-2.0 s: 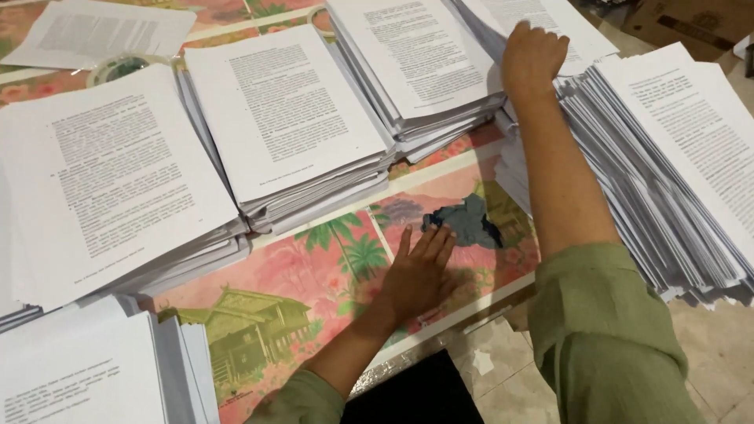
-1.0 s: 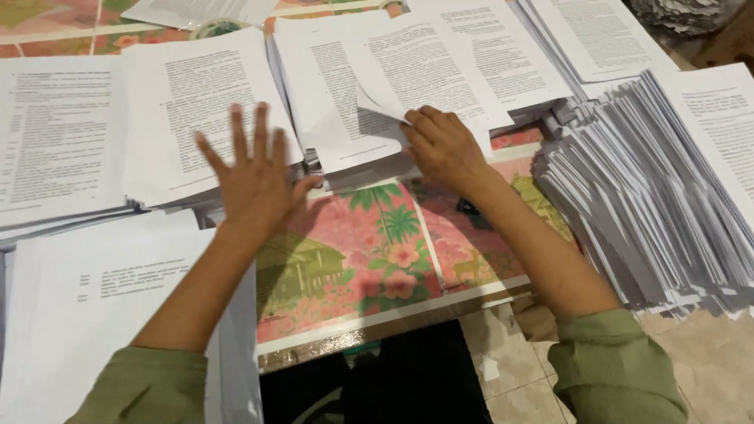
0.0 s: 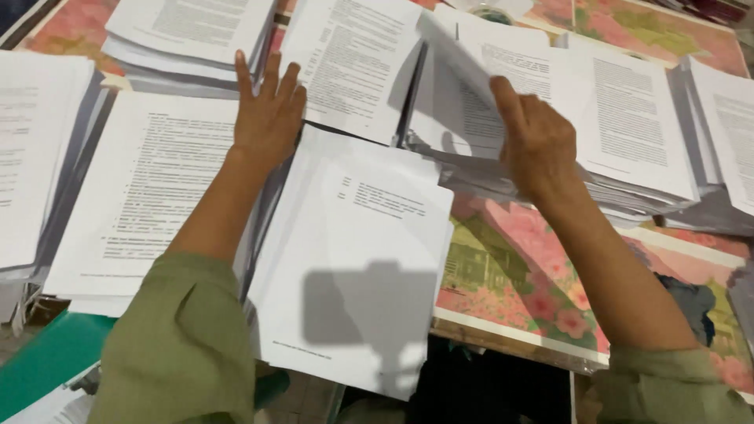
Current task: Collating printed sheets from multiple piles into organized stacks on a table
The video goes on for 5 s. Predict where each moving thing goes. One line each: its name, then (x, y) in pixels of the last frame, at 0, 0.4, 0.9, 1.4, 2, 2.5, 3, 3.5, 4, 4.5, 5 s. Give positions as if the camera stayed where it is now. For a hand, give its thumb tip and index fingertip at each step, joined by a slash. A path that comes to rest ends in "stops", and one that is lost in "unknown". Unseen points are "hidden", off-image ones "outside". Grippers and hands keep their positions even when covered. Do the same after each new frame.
bundle of printed sheets: (471, 65) (381, 53) (351, 28) (259, 3) (213, 22) (38, 95) (53, 91) (79, 101) (112, 220) (174, 124) (166, 114)
single printed sheet: (29, 153) (29, 153) (29, 153) (29, 153) (29, 153) outside outside outside outside outside outside
left hand: (294, 118)/(301, 92) (286, 87)/(271, 49) (177, 63)/(192, 67) (191, 75)/(198, 79) (14, 253)/outside (3, 264)/outside outside outside (125, 283)/(130, 281) outside (158, 303)/(166, 300)
right hand: (522, 114)/(496, 91) (382, 116)/(374, 124) (348, 51)/(327, 43) (311, 44)/(285, 39) (265, 66)/(240, 49) (132, 101)/(82, 99) (153, 141)/(148, 141) (204, 113)/(192, 126) (153, 314)/(196, 236) (251, 103)/(286, 132) (191, 182)/(247, 194)

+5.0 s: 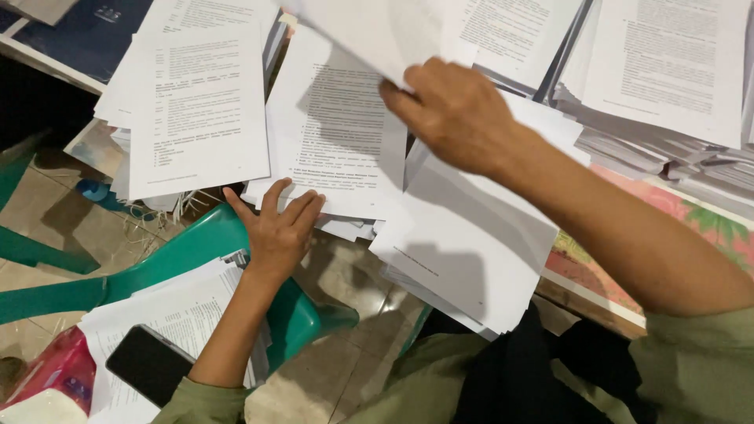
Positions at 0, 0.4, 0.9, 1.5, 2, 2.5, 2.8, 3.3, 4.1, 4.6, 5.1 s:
bundle of printed sheets: (377, 29) (358, 99) (619, 59) (526, 192) (503, 220) (678, 220) (738, 259) (707, 218) outside outside outside
left hand: (313, 201)/(320, 201) (289, 202)/(272, 168) (309, 207)/(294, 168) (420, 268)/(416, 245) (426, 196)/(424, 191) (677, 273)/(638, 252) outside outside/(729, 228) outside outside outside
right hand: (382, 92)/(415, 114) (362, 170)/(371, 172) (521, 52)/(522, 56) (581, 269)/(578, 261) (645, 235)/(652, 208) outside outside outside outside outside outside

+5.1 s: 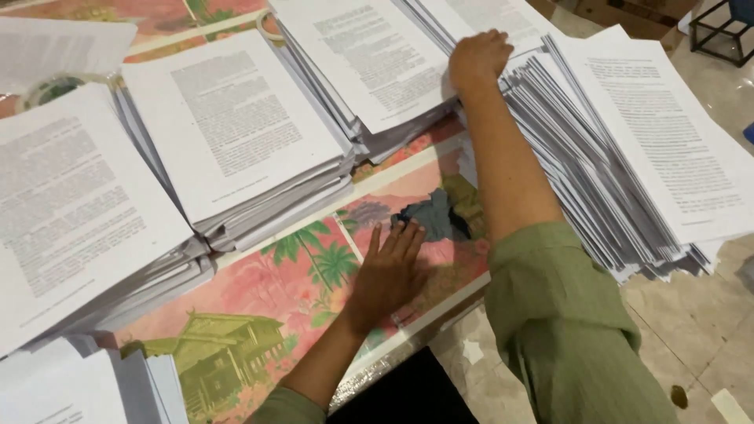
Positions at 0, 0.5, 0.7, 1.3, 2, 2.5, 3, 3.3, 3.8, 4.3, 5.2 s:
bundle of printed sheets: (489, 18) (409, 42) (378, 63) (274, 144) outside outside outside outside outside outside outside
left hand: (432, 267)/(423, 231) (431, 273)/(425, 232) (393, 252)/(399, 223) (194, 273)/(124, 222) outside/(3, 305) outside outside outside outside unknown
right hand: (467, 61)/(480, 42) (417, 73)/(401, 64) (401, 134)/(403, 113) (302, 190)/(259, 196) (46, 359)/(46, 319) outside outside outside outside unknown

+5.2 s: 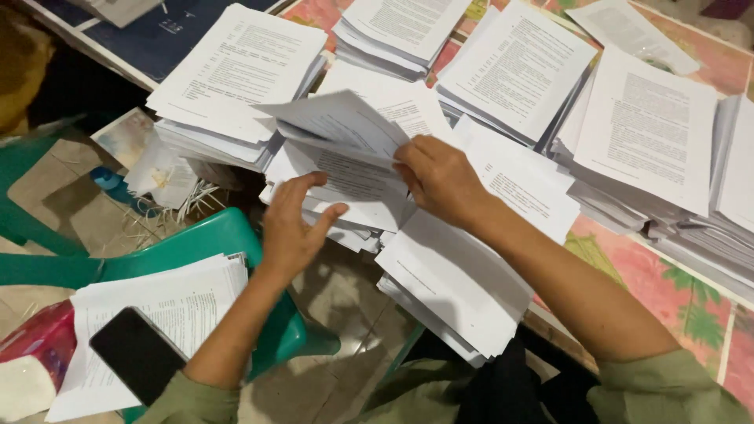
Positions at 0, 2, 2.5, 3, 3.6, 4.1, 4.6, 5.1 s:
bundle of printed sheets: (359, 130) (615, 132) (469, 240) (540, 285) outside (701, 282) outside outside
left hand: (346, 205)/(325, 179) (449, 327)/(456, 316) (380, 240)/(417, 237) (550, 314)/(517, 286) outside/(734, 293) (741, 330)/(687, 300) outside outside
right hand: (397, 164)/(398, 163) (653, 165)/(663, 199) (577, 305)/(589, 243) (607, 306)/(607, 290) outside outside unknown

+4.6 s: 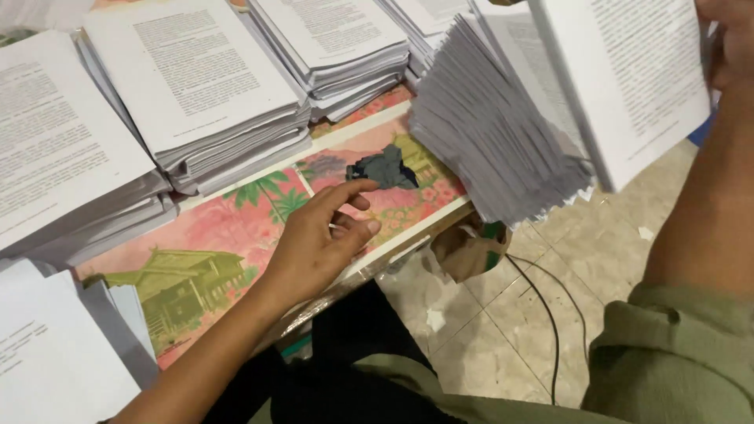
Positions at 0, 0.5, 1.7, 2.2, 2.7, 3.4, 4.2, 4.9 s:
bundle of printed sheets: (412, 139) (554, 76) (554, 76) (554, 76) (554, 76) hidden hidden hidden
bundle of printed sheets: hidden hidden (425, 0) (343, 23) (250, 62) outside outside outside
left hand: (374, 224)/(378, 189) (382, 212)/(378, 178) (387, 215)/(379, 178) (285, 146)/(262, 96) (142, 205)/(65, 160) outside outside outside

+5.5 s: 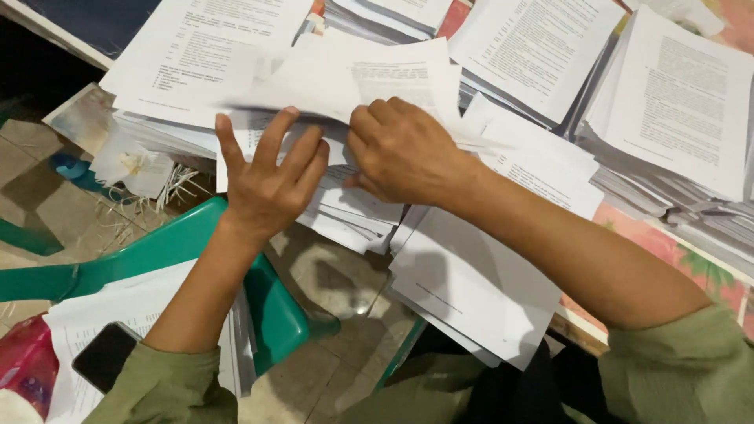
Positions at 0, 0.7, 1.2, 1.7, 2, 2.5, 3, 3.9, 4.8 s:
bundle of printed sheets: (359, 88) (370, 117) (388, 125) (450, 211) (483, 256) (556, 286) (734, 296) outside outside
left hand: (320, 134)/(317, 151) (331, 225)/(325, 184) (380, 228)/(378, 207) (438, 310)/(434, 287) (387, 259)/(411, 247) (582, 316)/(549, 309) outside outside outside
right hand: (346, 173)/(376, 145) (390, 165)/(402, 176) (389, 182)/(397, 186) unknown

